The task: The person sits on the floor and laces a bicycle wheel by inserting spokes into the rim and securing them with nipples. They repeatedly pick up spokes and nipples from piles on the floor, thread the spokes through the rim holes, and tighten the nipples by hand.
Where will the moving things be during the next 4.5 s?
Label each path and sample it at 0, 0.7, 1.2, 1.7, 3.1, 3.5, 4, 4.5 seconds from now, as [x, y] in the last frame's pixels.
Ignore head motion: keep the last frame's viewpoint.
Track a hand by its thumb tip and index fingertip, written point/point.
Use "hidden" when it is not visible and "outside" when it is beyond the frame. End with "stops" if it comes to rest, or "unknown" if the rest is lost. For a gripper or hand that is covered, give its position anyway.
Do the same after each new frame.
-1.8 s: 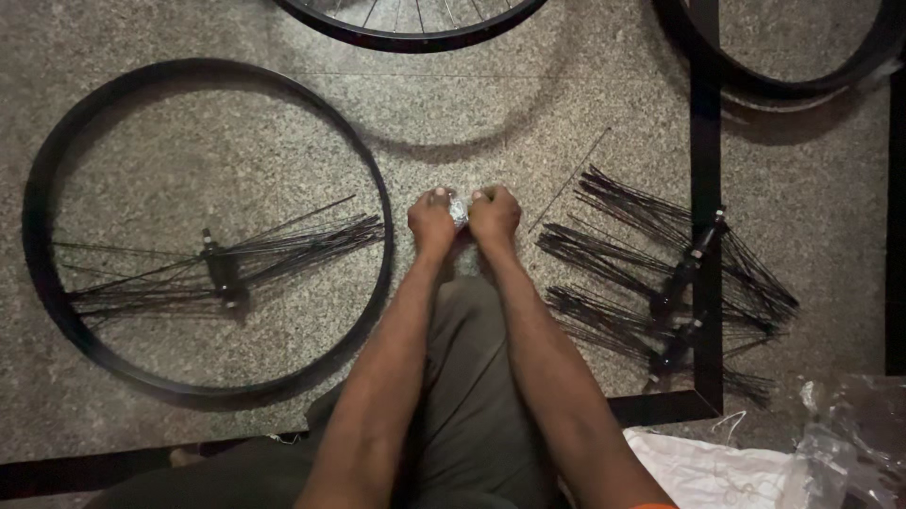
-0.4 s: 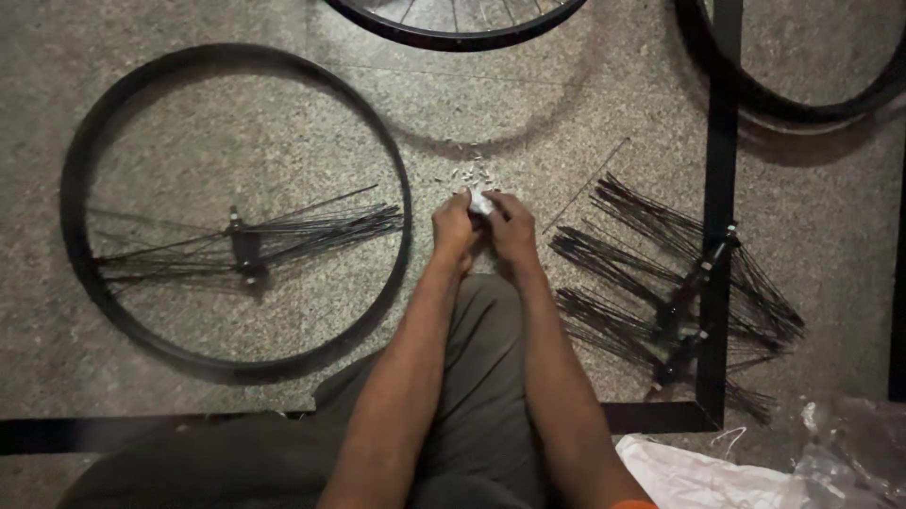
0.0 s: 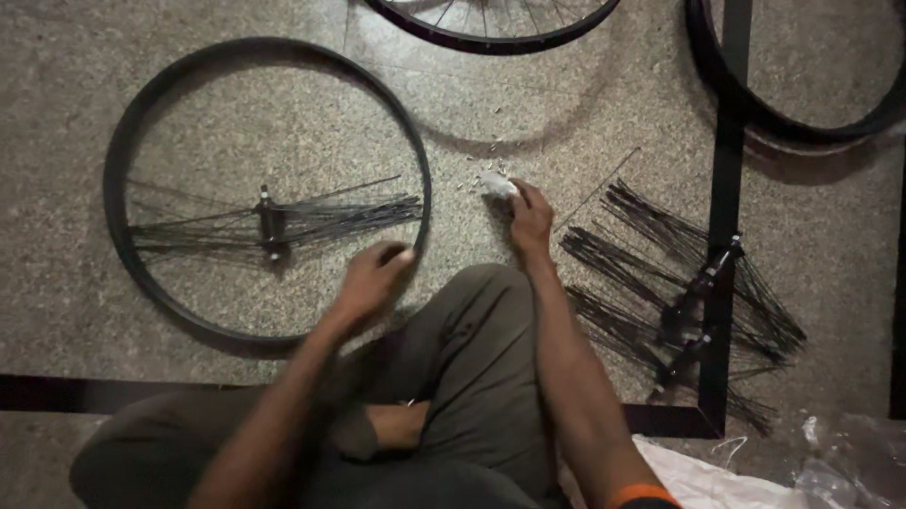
wheel hub with spokes: [269, 225] [269, 225] [269, 225] [269, 225] [269, 225] [269, 225] [269, 225] [259, 208]
small clear plastic bag: [498, 185] [506, 179] [524, 172] [541, 172] [544, 160] [558, 155] [518, 193] hidden
left hand: [405, 258]/[405, 255] [361, 278]/[350, 266] [362, 279]/[351, 267] [359, 277]/[349, 266] [367, 279]/[358, 265] [368, 280]/[359, 263] [369, 285]/[360, 265] [276, 244]/[270, 227]
right hand: [516, 195]/[514, 179] [527, 185]/[521, 171] [542, 175]/[530, 173] [550, 188]/[557, 170] [558, 167]/[565, 164] [572, 167]/[577, 160] [546, 189]/[542, 188] [397, 203]/[394, 164]

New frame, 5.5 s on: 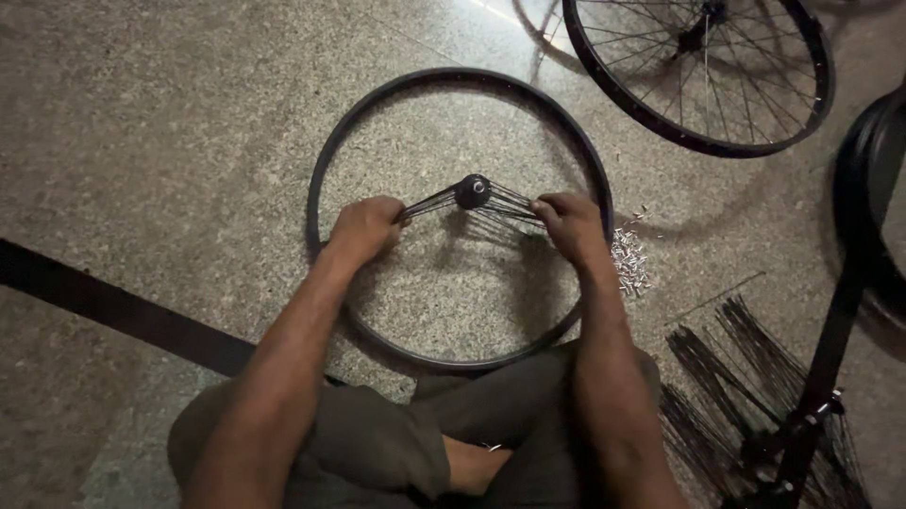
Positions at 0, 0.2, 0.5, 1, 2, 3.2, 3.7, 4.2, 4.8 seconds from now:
black bicycle rim: [460, 219] [460, 219] [460, 219] [460, 219] [460, 219] [460, 219] [460, 219] [460, 219] [503, 259]
left hand: [399, 226]/[398, 221] [400, 226]/[399, 223] [411, 225]/[400, 226] [415, 238]/[403, 239] [437, 224]/[427, 225] [460, 233]/[443, 222] [450, 230]/[450, 241] [465, 267]/[464, 256] [457, 323]/[453, 315]
right hand: [533, 205]/[542, 194] [498, 213]/[514, 194] [496, 205]/[501, 195] [496, 250]/[497, 244] [465, 256]/[460, 245] [480, 245]/[484, 239] [491, 260]/[469, 266] [481, 283]/[480, 286] [481, 257]/[480, 250]

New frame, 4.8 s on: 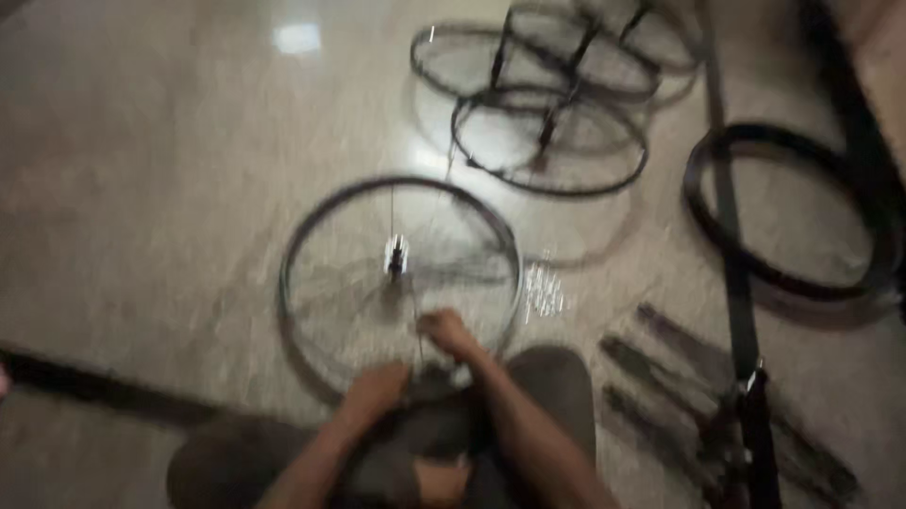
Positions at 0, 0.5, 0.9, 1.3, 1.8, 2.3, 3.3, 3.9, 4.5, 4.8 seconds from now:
black bicycle rim: [401, 290] [370, 264] [356, 259] [345, 262] [335, 261] [371, 260] [359, 257] [358, 263] stops
wheel hub with spokes: [396, 257] [377, 251] [372, 244] [366, 247] [355, 257] [371, 254] stops
left hand: [404, 380]/[401, 374] [391, 365]/[384, 356] [381, 373]/[383, 369] [381, 387]/[382, 377] [380, 380]/[385, 384] [384, 339]/[384, 328] [364, 329]/[362, 320] [356, 360]/[347, 346] [429, 345]/[423, 341] [425, 347]/[419, 346]
right hand: [413, 317]/[414, 314] [400, 303]/[403, 302] [399, 310]/[401, 311] [395, 319]/[400, 321] [395, 321]/[398, 320] [400, 285]/[407, 291] [406, 283]/[408, 282] [406, 315]/[406, 314] [408, 323]/[406, 322] [406, 322]/[405, 323]

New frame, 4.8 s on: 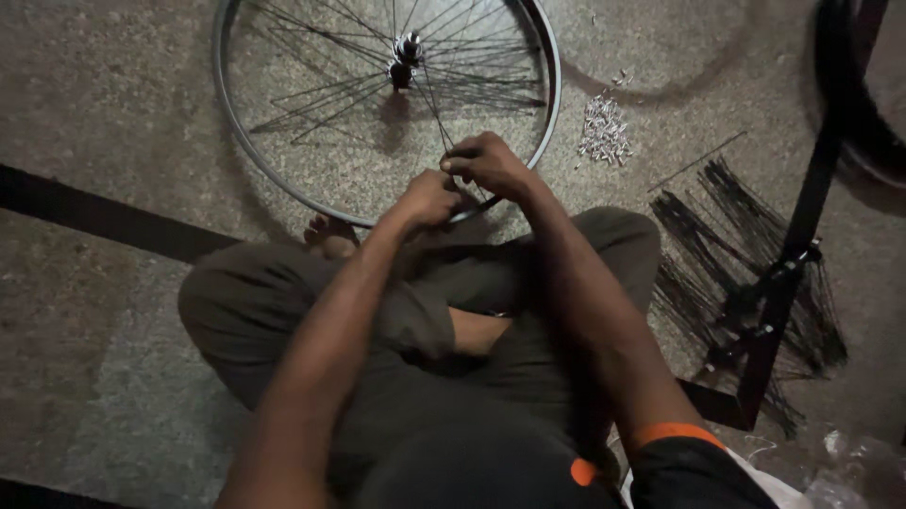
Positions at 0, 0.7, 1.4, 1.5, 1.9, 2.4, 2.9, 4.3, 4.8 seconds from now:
black bicycle rim: [386, 68] [382, 83] [388, 75] [390, 78] [388, 77] [392, 75] [388, 75] [351, 92] [346, 82]
wheel hub with spokes: [405, 61] [395, 69] [394, 65] [393, 68] [394, 67] [393, 68] [388, 70] [365, 78] [355, 87]
left hand: [466, 201]/[458, 199] [457, 211]/[445, 216] [453, 209]/[442, 221] [453, 208]/[442, 221] [448, 209]/[438, 215] [446, 210]/[436, 212] [434, 212]/[430, 214] [419, 205]/[415, 210] [419, 192]/[409, 192]
right hand: [450, 166]/[446, 168] [463, 152]/[445, 131] [462, 150]/[445, 138] [463, 153]/[447, 144] [461, 153]/[448, 146] [465, 160]/[453, 154] [474, 173]/[465, 166] [450, 180]/[443, 161] [456, 167]/[459, 153]

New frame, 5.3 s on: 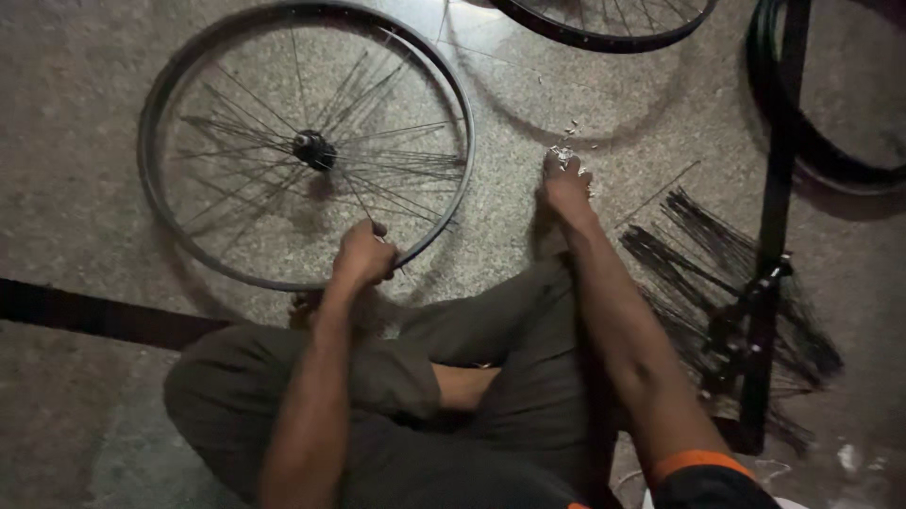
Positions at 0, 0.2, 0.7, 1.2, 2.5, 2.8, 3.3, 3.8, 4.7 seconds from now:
handful of silver spoke nipples: hidden hidden [587, 178] [576, 181] [422, 277] [418, 277] [423, 277] [427, 276] hidden
right hand: [544, 182]/[554, 158] [547, 184]/[548, 178] [595, 157]/[596, 153] [579, 163]/[579, 160] [420, 268]/[422, 260] [424, 257]/[418, 265] [436, 259]/[426, 261] [430, 264]/[425, 260] [342, 305]/[342, 297]

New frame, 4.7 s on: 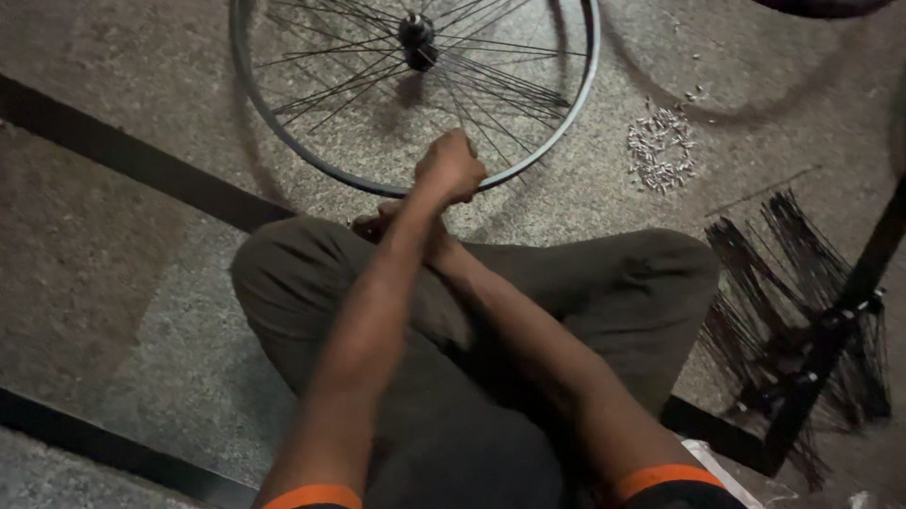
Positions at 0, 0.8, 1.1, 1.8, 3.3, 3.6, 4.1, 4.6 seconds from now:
black bicycle rim: [415, 35] [406, 17] [407, 16] [407, 37] [411, 42] [412, 35] stops
wheel hub with spokes: [416, 41] [409, 28] [410, 23] [415, 37] [415, 45] stops
handful of silver spoke nipples: hidden hidden hidden [479, 246] [490, 227] [491, 225] [481, 221] [483, 222]
right hand: [394, 232]/[395, 224] [399, 226]/[398, 218] [398, 225]/[397, 217] [477, 227]/[478, 219] [491, 209]/[492, 204] [490, 208]/[493, 203] [505, 195]/[489, 200] [491, 199]/[489, 185]

